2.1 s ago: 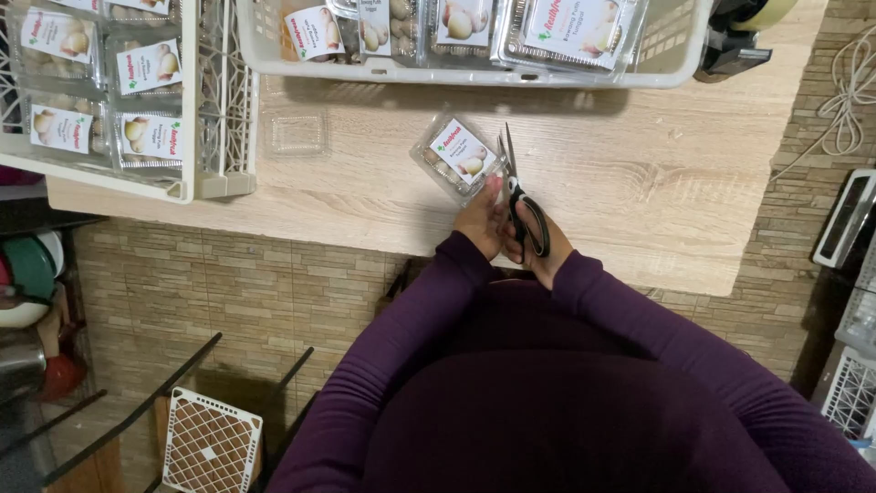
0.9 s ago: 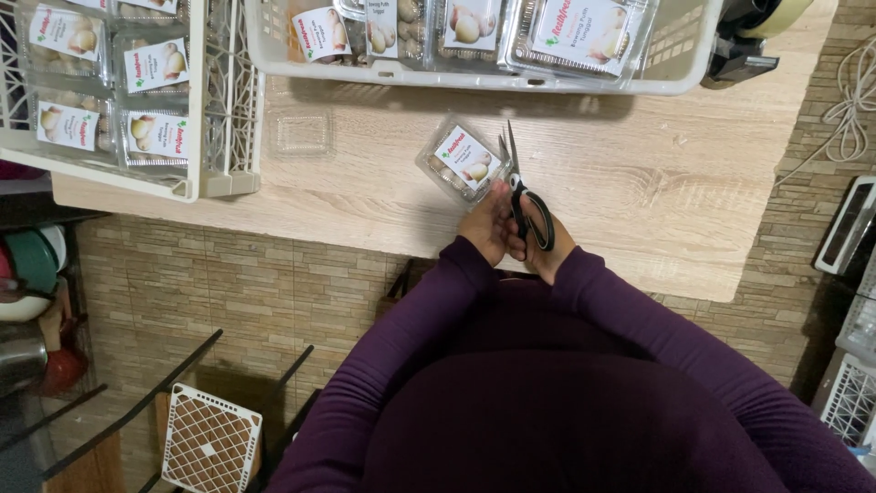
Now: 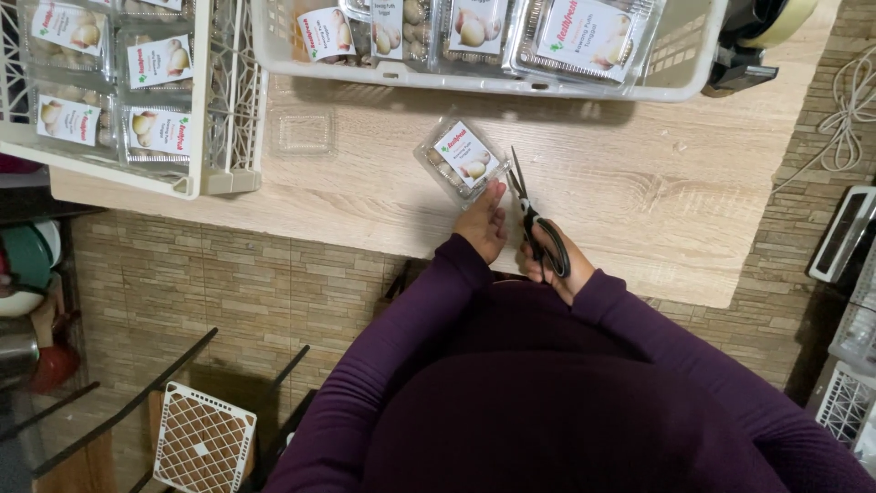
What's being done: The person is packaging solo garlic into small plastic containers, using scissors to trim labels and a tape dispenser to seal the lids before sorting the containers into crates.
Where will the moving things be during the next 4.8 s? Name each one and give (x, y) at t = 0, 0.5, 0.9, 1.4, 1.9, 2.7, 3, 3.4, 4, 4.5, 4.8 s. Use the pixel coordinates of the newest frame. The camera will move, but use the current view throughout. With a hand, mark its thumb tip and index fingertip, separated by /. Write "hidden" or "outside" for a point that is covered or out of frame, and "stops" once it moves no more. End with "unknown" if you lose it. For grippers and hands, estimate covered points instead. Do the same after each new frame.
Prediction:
clear plastic garlic container with label: (460, 156) (461, 157) (462, 158) (464, 158) (462, 159) (456, 159) (455, 160) (437, 165) (459, 202) (447, 205) (450, 206)
black and white scissors: (527, 210) (523, 200) (521, 197) (520, 194) (517, 189) (513, 184) (510, 183) (575, 164) (585, 164) stops
left hand: (490, 180)/(499, 183) (492, 183)/(499, 187) (497, 182)/(506, 186) (497, 179)/(509, 181) (494, 179)/(504, 183) (490, 182)/(504, 185) (489, 181)/(502, 184) (463, 194)/(471, 196) (466, 239)/(457, 234) (420, 247)/(415, 234) (416, 238)/(414, 225)
right hand: (531, 222)/(527, 230) (526, 214)/(515, 217) (528, 212)/(513, 220) (529, 205)/(517, 225) (527, 198)/(512, 217) (522, 195)/(519, 213) (518, 198)/(521, 209) (569, 204)/(592, 169) (484, 202)/(499, 191) (493, 200)/(488, 197) (493, 210)/(490, 205)

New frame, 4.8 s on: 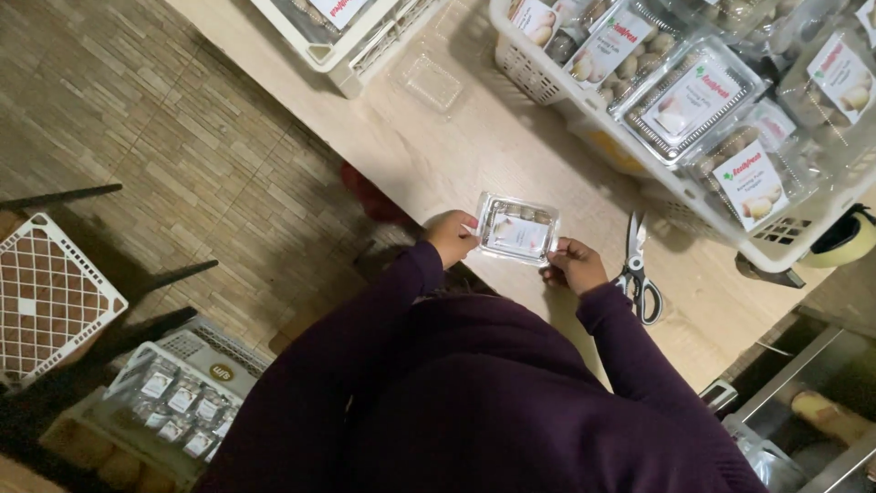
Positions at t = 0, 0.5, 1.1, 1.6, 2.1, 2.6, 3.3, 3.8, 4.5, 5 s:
clear plastic garlic container with label: (517, 230) (524, 231) (520, 209) (515, 200) (548, 222) (646, 208) (643, 194) (532, 228) (526, 246) (528, 238)
black and white scissors: (635, 264) (635, 264) (635, 264) (658, 269) stops
left hand: (476, 239)/(475, 226) (499, 197)/(503, 198) (499, 163)/(500, 153) (499, 181)/(484, 170) (548, 222)/(535, 214) (631, 237)/(612, 178) (632, 227)/(596, 165) (516, 237)/(497, 217) (554, 215)/(537, 210) (550, 203)/(537, 202)
right hand: (549, 256)/(546, 249) (555, 258)/(552, 249) (606, 273)/(616, 258) (623, 288)/(632, 278) (571, 246)/(574, 231) (732, 230)/(725, 206) (723, 235)/(731, 201) (581, 246)/(590, 232) (573, 247)/(576, 224) (591, 243)/(588, 230)

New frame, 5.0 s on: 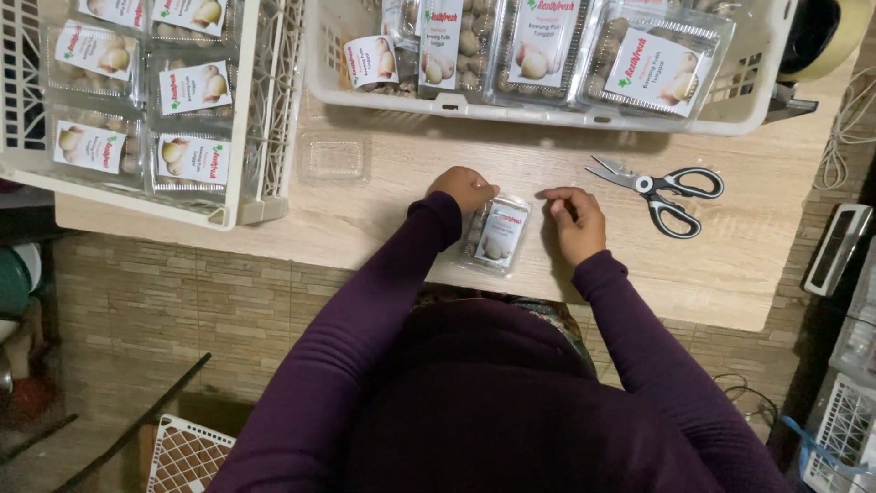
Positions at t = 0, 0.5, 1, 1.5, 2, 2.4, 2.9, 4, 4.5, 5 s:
clear plastic garlic container with label: (497, 233) (497, 234) (496, 236) (495, 237) (494, 237) (494, 238) (494, 241) (513, 218) (504, 213) (514, 223)
black and white scissors: (645, 185) (645, 185) (645, 185) (645, 185) (645, 185) (645, 185) (645, 185) (652, 189) (630, 260) (654, 227)
left hand: (495, 191)/(487, 194) (493, 197)/(495, 193) (491, 198)/(495, 194) (491, 196)/(493, 193) (490, 197)/(495, 196) (487, 195)/(492, 195) (480, 201)/(490, 195) (526, 173)/(516, 170) (481, 178)/(479, 180) (501, 191)/(503, 174)
right hand: (557, 201)/(545, 193) (530, 203)/(524, 202) (536, 207)/(533, 208) (535, 207)/(528, 205) (521, 204)/(519, 201) (516, 205)/(513, 201) (515, 201)/(501, 198) (683, 209)/(678, 178) (661, 295)/(635, 255) (667, 286)/(646, 210)

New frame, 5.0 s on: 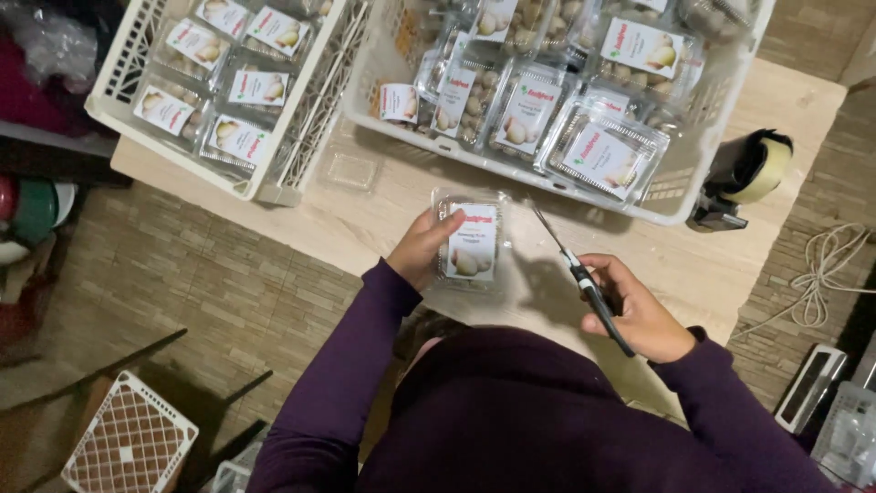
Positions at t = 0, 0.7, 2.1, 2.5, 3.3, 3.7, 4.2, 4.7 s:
clear plastic garlic container with label: (469, 242) (519, 235) (524, 239) (520, 240) (528, 252) (529, 254) (500, 257) (493, 262)
black and white scissors: (580, 274) (605, 236) (624, 239) (615, 252) (615, 250) (616, 248) (601, 268) (596, 277)
left hand: (462, 212)/(471, 203) (518, 199)/(495, 189) (538, 199)/(517, 193) (533, 189)/(528, 185) (539, 221)/(535, 173) (549, 223)/(542, 180) (523, 240)/(532, 198) (518, 249)/(532, 218)
right hand: (579, 323)/(579, 260) (609, 283)/(589, 237) (649, 297)/(599, 247) (630, 311)/(594, 263) (636, 306)/(595, 257) (634, 305)/(600, 259) (628, 321)/(592, 279) (626, 332)/(586, 290)

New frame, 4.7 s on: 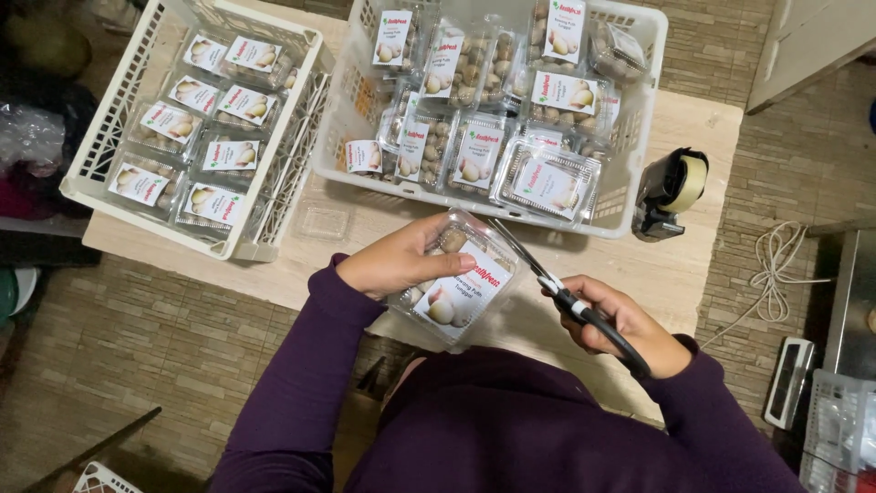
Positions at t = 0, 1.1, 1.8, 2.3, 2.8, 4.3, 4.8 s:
black and white scissors: (553, 286) (560, 287) (594, 274) stops
strip of clear tape: hidden hidden hidden hidden (672, 223) (673, 275) (657, 273)
left hand: (478, 267)/(488, 240) (486, 271)/(491, 240) (441, 251)/(437, 249) (519, 294)/(530, 281) (671, 234)/(668, 215) (691, 248)/(678, 249) (660, 242)/(655, 246)
right hand: (585, 331)/(549, 301) (590, 331)/(555, 297) (611, 289)/(606, 277) (667, 224)/(666, 223) (675, 222)/(674, 222) (667, 306)/(662, 310) (657, 302)/(655, 302)

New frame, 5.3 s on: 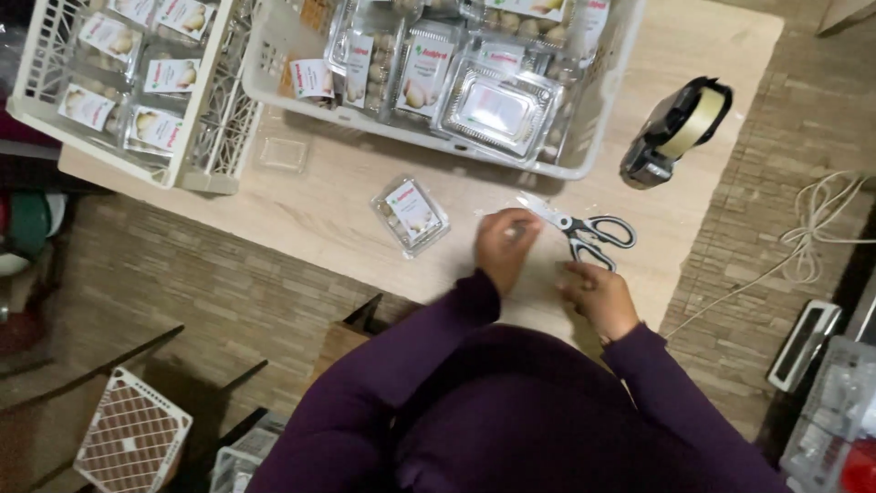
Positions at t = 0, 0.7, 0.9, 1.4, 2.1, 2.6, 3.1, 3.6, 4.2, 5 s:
strip of clear tape: (550, 251) (419, 228) (411, 214) (421, 212) (433, 193) (431, 194) (429, 197) stops
left hand: (542, 222)/(540, 222) (405, 197)/(399, 194) (395, 183)/(395, 181) (388, 197)/(389, 195) (402, 174)/(400, 169) (394, 184)/(395, 181) (384, 186)/(390, 185) (387, 186)/(394, 184) (387, 188)/(393, 187) (397, 191)/(390, 175)
right hand: (557, 290)/(563, 265) (434, 253)/(436, 259) (429, 241)/(426, 244) (439, 238)/(440, 240) (467, 212)/(467, 212) (462, 207)/(464, 209) (466, 210)/(470, 203) (463, 215)/(472, 206) (463, 214)/(471, 208) (459, 216)/(459, 219)

